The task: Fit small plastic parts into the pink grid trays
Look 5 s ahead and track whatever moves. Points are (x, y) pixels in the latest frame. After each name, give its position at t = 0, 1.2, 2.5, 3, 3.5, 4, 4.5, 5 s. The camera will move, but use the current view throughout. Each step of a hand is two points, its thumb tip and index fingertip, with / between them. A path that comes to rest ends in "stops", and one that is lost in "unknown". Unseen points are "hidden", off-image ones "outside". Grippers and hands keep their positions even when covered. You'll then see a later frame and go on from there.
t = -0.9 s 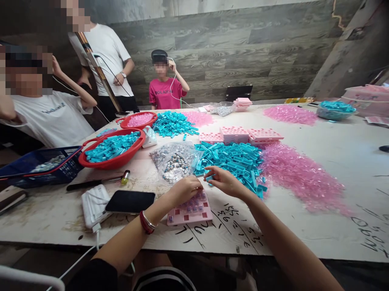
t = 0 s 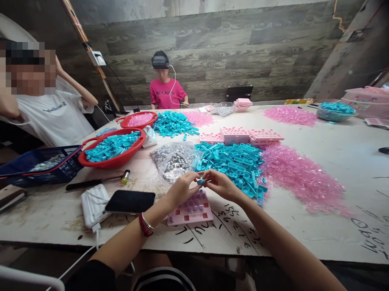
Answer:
pink grid tray: (191, 209) (191, 209) (191, 209) (191, 209) (191, 209) (191, 209) (189, 198) (201, 189)
small blue keycap: (201, 182) hidden (203, 192) (204, 193) (204, 193) (204, 193) (201, 182) hidden
long blue spacebar keycap: hidden hidden hidden hidden hidden (203, 178) (195, 195) (210, 175)
left hand: (202, 184)/(202, 181) (201, 189)/(203, 192) (201, 191)/(204, 194) (170, 173)/(175, 169) (174, 172)/(176, 171) (170, 173)/(175, 173) (184, 172)/(186, 172) (196, 198)/(200, 197)
right hand: (203, 183)/(203, 181) (210, 192)/(200, 199) (210, 186)/(201, 187) (212, 175)/(206, 174) (216, 171)/(214, 167) (207, 183)/(205, 185) (199, 199)/(200, 208) (210, 178)/(210, 184)

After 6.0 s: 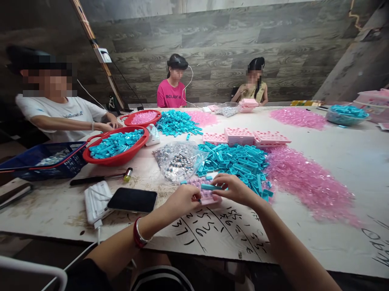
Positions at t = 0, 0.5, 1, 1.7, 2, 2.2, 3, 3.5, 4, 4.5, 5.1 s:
long blue spacebar keycap: (210, 187) (202, 196) (196, 191) (208, 174) (208, 176) (207, 176) (207, 175) (207, 175) (208, 176) (206, 177) (202, 181)
left hand: (200, 202)/(200, 203) (195, 201)/(193, 200) (192, 194)/(192, 194) (194, 198)/(193, 199) (187, 198)/(188, 199) stops
right hand: (213, 190)/(210, 189) (207, 200)/(202, 197) (203, 193)/(202, 191) (215, 179)/(214, 177) (214, 180)/(214, 178) (214, 180)/(213, 178) (214, 180)/(213, 179) (214, 181)/(213, 179) (214, 181)/(214, 179) (213, 182)/(213, 180) (206, 187)/(208, 184)

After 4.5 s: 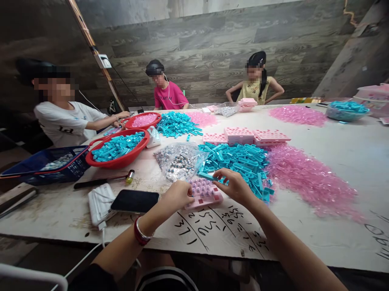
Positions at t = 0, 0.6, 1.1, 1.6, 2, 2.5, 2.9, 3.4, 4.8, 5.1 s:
long blue spacebar keycap: (207, 177) (203, 181) (203, 181) (203, 181) (203, 182) (201, 186) (201, 185) (192, 193) (201, 186) (201, 185)
left hand: (190, 199)/(191, 200) (191, 198)/(190, 198) (192, 198)/(191, 200) (190, 197)/(191, 200) (189, 198)/(190, 200) (187, 199)/(189, 203) (187, 200)/(188, 204) (192, 195)/(193, 186) (189, 201)/(189, 202) (188, 201)/(190, 202)
right hand: (215, 181)/(214, 179) (208, 187)/(209, 184) (207, 187)/(210, 184) (208, 187)/(210, 184) (207, 187)/(210, 184) (207, 191)/(209, 187) (207, 190)/(208, 187) (201, 196)/(200, 195) (208, 190)/(207, 188) (208, 190)/(207, 188)

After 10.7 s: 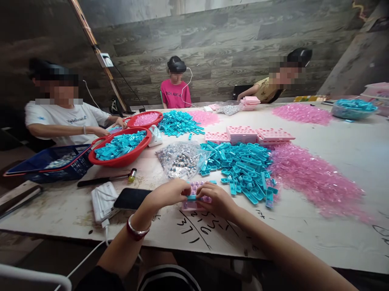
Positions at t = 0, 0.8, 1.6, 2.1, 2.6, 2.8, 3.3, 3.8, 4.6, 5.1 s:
long blue spacebar keycap: (194, 197) (201, 183) (211, 172) (212, 174) (216, 170) (216, 170) (216, 171) (216, 171) (216, 171) (204, 195)
left hand: (186, 197)/(188, 199) (186, 181)/(190, 184) (187, 172)/(192, 173) (188, 172)/(188, 169) (200, 207)/(202, 210) (202, 208)/(202, 212) (195, 205)/(201, 208) (195, 205)/(201, 207) (195, 206)/(200, 208) (197, 202)/(196, 194)
right hand: (197, 201)/(198, 201) (211, 185)/(208, 183) (219, 177)/(218, 176) (220, 178)/(217, 175) (223, 175)/(221, 173) (223, 175)/(220, 173) (223, 176)/(220, 173) (223, 175)/(220, 173) (223, 176)/(220, 174) (215, 196)/(212, 195)

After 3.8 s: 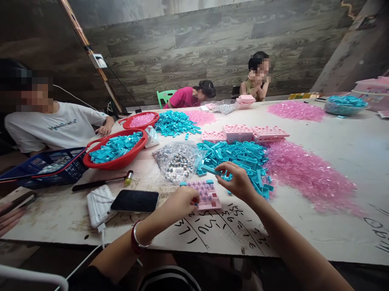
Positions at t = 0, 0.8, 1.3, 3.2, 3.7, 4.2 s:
pink grid tray: (203, 196) (203, 196) (203, 196) (201, 187) (200, 189) (198, 196)
long blue spacebar keycap: (212, 171) (212, 171) (201, 194) (199, 203) stops
left hand: (192, 205)/(198, 207) (192, 206)/(197, 208) (194, 202)/(193, 194) (189, 203)/(192, 211) (189, 202)/(192, 210) (192, 206)/(195, 213)
right hand: (220, 175)/(216, 173) (219, 175)/(216, 173) (211, 195)/(208, 195) (211, 202)/(214, 209) (208, 204)/(206, 209) (205, 205)/(205, 212)

